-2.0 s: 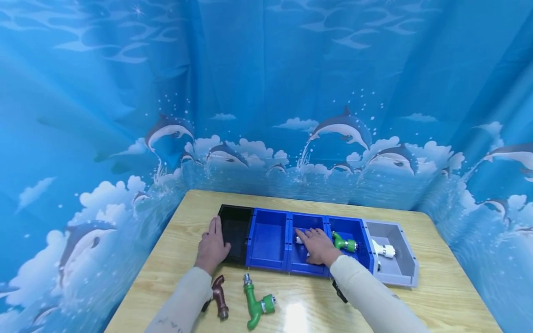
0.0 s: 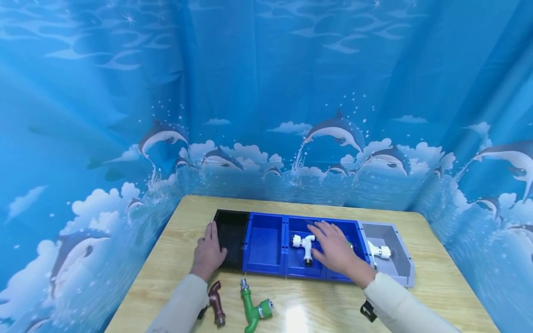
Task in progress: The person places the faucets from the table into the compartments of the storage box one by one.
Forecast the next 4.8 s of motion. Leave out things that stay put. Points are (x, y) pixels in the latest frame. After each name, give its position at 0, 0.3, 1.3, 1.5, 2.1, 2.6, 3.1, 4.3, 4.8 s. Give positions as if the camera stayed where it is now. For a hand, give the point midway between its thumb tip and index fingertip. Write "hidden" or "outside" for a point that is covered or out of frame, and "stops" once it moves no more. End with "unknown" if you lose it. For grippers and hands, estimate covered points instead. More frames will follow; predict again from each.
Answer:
right hand: (308, 238) (314, 238) (345, 238) (354, 235) (378, 234) (404, 238) (407, 245) (408, 251) (408, 250)

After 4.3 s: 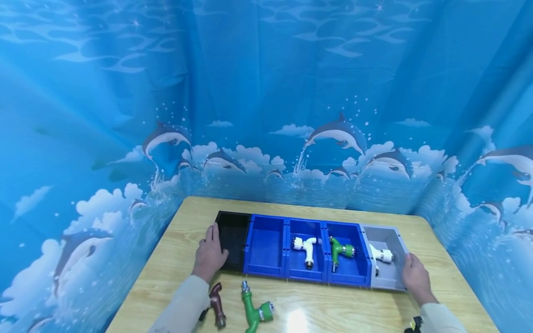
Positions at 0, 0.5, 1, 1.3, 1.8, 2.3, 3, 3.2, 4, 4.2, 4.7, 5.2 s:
left hand: (220, 237) (219, 237) (220, 237) (220, 237) (219, 237) (218, 235) (219, 231) (224, 236) (243, 262) (248, 272) (260, 290) (269, 302)
right hand: (410, 254) (411, 254) (406, 251) (406, 251) (402, 246) stops

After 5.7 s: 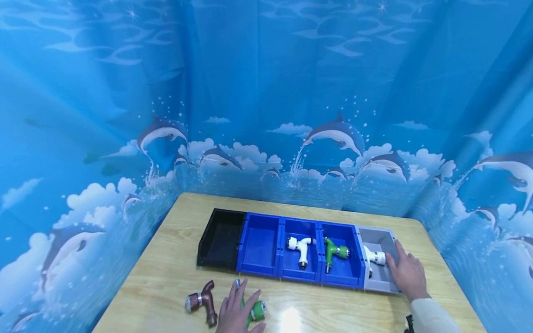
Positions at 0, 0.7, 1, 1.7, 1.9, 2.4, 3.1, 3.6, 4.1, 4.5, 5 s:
green faucet with chrome ends: (249, 312) (249, 310) (249, 310) (252, 314) (254, 316) (255, 311) (258, 303) (259, 302) (261, 302) (265, 293) (260, 285)
left hand: (263, 309) (259, 311) (257, 313) (257, 319) (259, 321) (262, 315) (266, 307) (267, 305) (269, 305) (274, 296) (269, 286)

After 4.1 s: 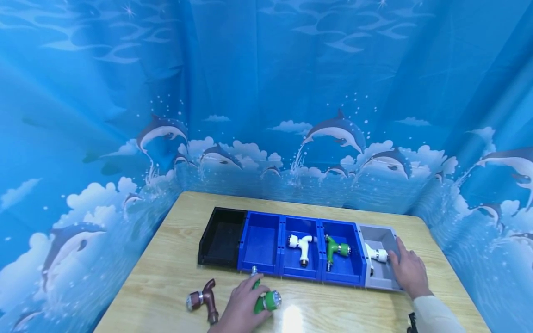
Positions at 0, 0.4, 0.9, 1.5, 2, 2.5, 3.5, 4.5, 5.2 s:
green faucet with chrome ends: (261, 301) (265, 291) (261, 284) (257, 269) (258, 269) (257, 262) (257, 255) (258, 248) (261, 247)
left hand: (270, 304) (274, 294) (269, 285) (265, 270) (266, 270) (264, 263) (263, 254) (265, 249) (267, 247)

